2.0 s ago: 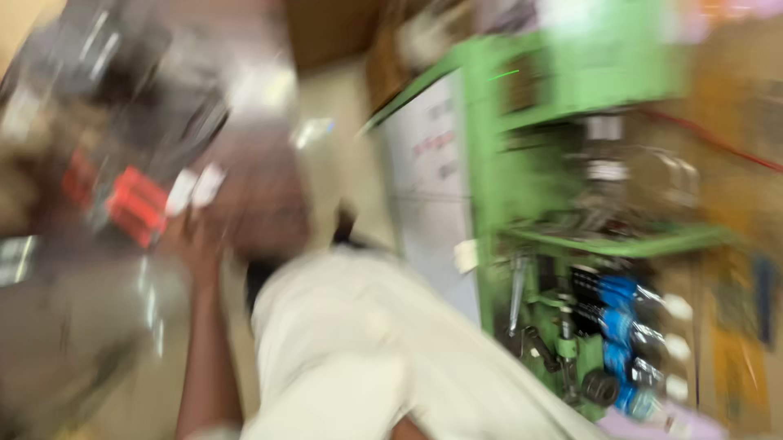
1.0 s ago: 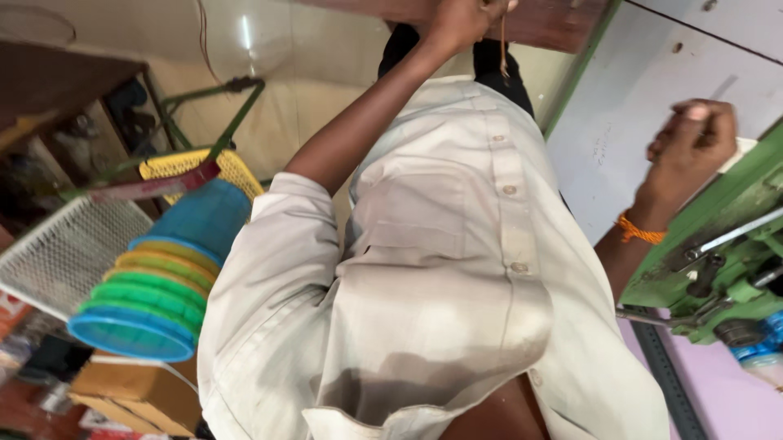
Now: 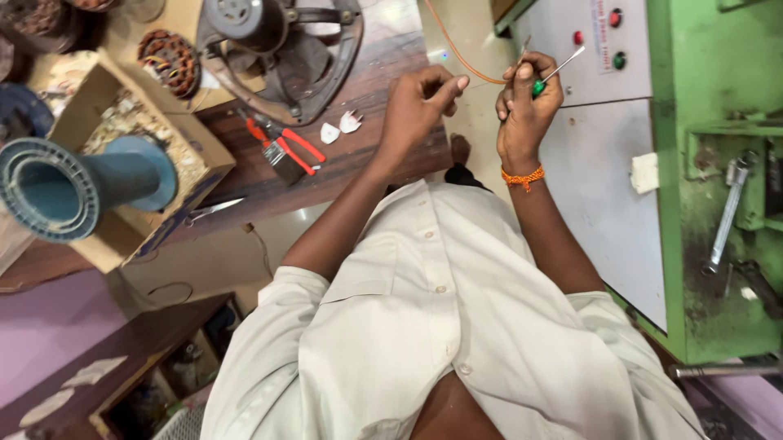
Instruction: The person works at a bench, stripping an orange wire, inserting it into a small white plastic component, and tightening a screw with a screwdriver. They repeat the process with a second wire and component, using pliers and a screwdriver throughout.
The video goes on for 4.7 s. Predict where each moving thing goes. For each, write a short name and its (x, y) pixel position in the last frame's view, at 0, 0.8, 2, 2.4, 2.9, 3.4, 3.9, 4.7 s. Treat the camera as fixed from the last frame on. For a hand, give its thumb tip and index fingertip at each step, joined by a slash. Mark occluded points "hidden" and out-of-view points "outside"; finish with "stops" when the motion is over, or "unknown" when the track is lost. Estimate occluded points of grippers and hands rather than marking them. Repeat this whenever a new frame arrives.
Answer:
green-handled screwdriver: (551, 76) (436, 86) (451, 97) (414, 125) (368, 135) stops
orange wire: (460, 59) (388, 60) (419, 85) (371, 90) (330, 173) (330, 173) (330, 173) (357, 145)
steel scissors: (212, 209) (212, 209) (212, 209) (212, 209) (257, 195) (306, 180) (356, 165) (483, 136)
left hand: (466, 81)/(460, 92) (406, 83)/(419, 79) (436, 81)/(436, 67) (384, 88)/(387, 75) unknown
right hand: (525, 65)/(521, 62) (431, 75)/(426, 74) (454, 73)/(458, 72) (425, 97)/(424, 80) (448, 110)/(445, 110) (464, 134)/(460, 134) (391, 179)/(392, 168) (465, 172)/(473, 151)

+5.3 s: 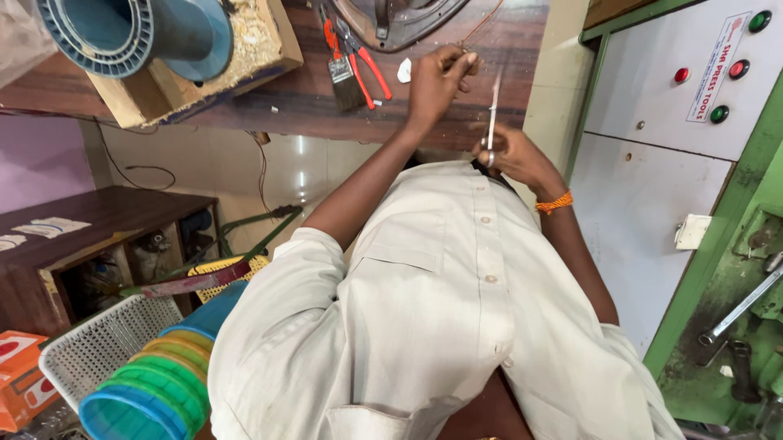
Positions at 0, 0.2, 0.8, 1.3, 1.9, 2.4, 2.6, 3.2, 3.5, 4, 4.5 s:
orange wire: (480, 24) (488, 20) (478, 31) (474, 32) (468, 22) (466, 43) (475, 56) (491, 38) (501, 29) (506, 40) (493, 43)
steel scissors: (493, 112) (482, 112) (499, 95) (493, 97) (489, 94) (475, 103) stops
left hand: (474, 49)/(475, 59) (482, 44)/(482, 48) (493, 45)/(486, 53) (492, 42)/(486, 47) (456, 37)/(462, 41) (485, 75)/(489, 73) (463, 54)/(478, 49) (477, 68)/(480, 64) (474, 72)/(465, 66) (440, 54)/(433, 61) (465, 78)/(456, 73)
right hand: (476, 155)/(473, 129) (466, 151)/(474, 137) (489, 148)/(476, 146) (478, 149)/(479, 148) (500, 125)/(505, 120) (501, 61)/(505, 57) (525, 58)/(529, 67) (514, 62)/(509, 53) (498, 64)/(501, 48) (474, 82)/(480, 80) (477, 84)/(481, 80)

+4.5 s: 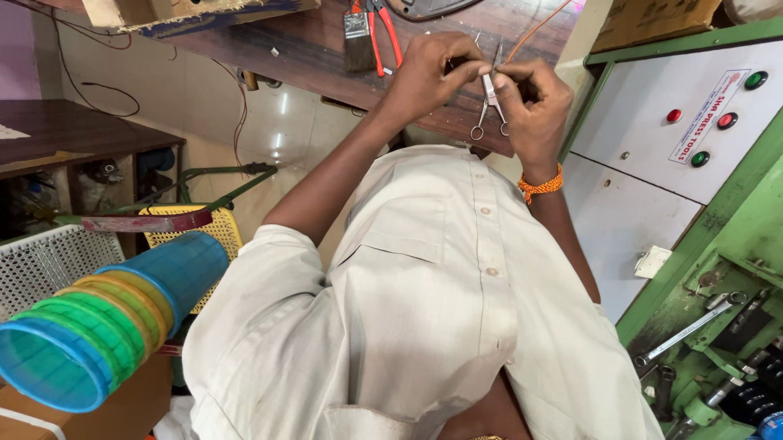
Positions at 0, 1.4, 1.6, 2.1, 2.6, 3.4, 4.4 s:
left hand: (486, 67)/(478, 60) (472, 53)/(462, 78) (451, 33)/(457, 66) (484, 66)/(487, 55) (458, 83)/(463, 77) (459, 80)/(469, 68) (472, 72)/(476, 62)
right hand: (496, 76)/(500, 73) (482, 69)/(490, 61) (488, 69)/(493, 66) (494, 67)/(489, 69) (480, 83)/(476, 87) (484, 80)/(480, 81) (476, 68)/(489, 65)

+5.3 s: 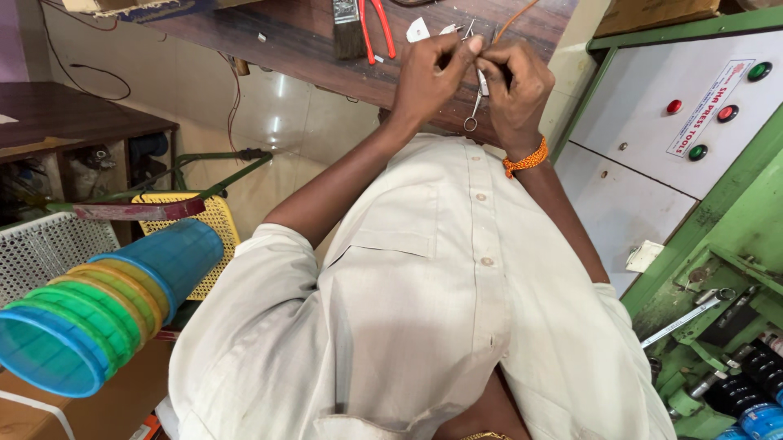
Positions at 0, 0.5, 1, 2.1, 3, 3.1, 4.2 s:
left hand: (477, 40)/(467, 63) (473, 47)/(464, 55) (481, 51)/(470, 49) (497, 45)/(501, 34) (489, 39)/(483, 44) (485, 37)/(482, 41) (488, 39)/(488, 45)
right hand: (476, 54)/(489, 56) (476, 55)/(484, 52) (486, 47)/(495, 46) (502, 46)/(501, 48) (490, 54)/(482, 46) (486, 57)/(480, 49) (515, 45)/(508, 47)

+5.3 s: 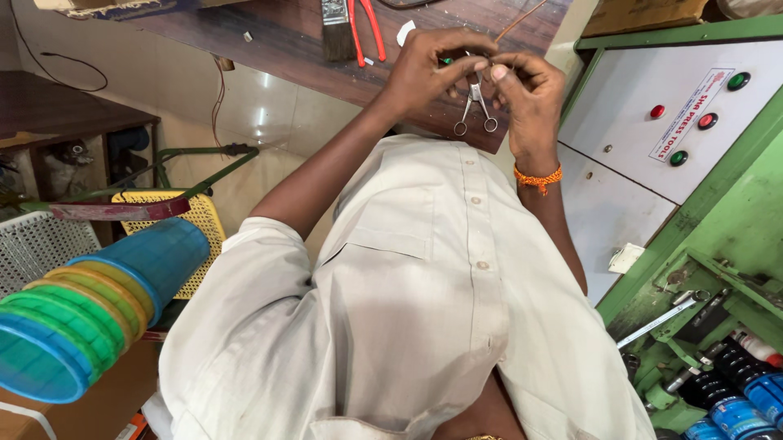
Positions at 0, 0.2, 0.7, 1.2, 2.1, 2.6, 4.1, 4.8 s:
left hand: (482, 64)/(492, 47) (483, 63)/(489, 57) outside/(408, 7) (483, 65)/(489, 53) (468, 74)/(480, 53) (462, 51)/(463, 35) (478, 51)/(467, 56) (460, 43)/(452, 19)
right hand: (496, 67)/(493, 63) (492, 69)/(492, 66) (501, 73)/(503, 72) (496, 73)/(492, 76) (487, 71)/(488, 75) (481, 77)/(483, 82) (481, 68)/(486, 70) (486, 69)/(492, 63)

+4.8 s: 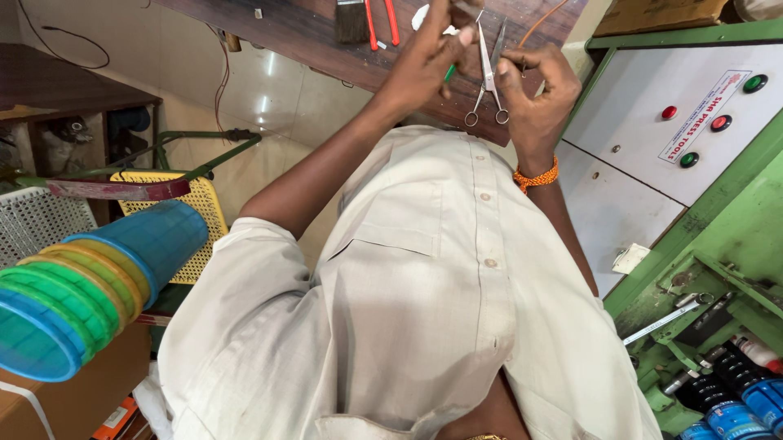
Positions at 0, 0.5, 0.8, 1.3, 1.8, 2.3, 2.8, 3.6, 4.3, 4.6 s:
orange wire: (536, 24) (538, 23) (532, 28) (539, 25) (539, 14) (561, 3) (539, 17) (517, 24) (518, 23) (511, 17)
left hand: (474, 34)/(467, 7) (487, 42)/(482, 52) (489, 61)/(481, 62) (496, 62)/(499, 51) (499, 57)/(507, 37) (517, 52)/(531, 17) (504, 42)/(520, 27) (494, 35)/(504, 34) (488, 33)/(500, 27) (488, 34)/(478, 39)
right hand: (499, 62)/(507, 57) (496, 63)/(503, 53) (504, 63)/(508, 68) (504, 69)/(516, 52) (522, 50)/(520, 54) (526, 46)/(523, 36) (518, 47)/(554, 53) (509, 48)/(530, 55) (497, 52)/(560, 13) (491, 56)/(516, 28)

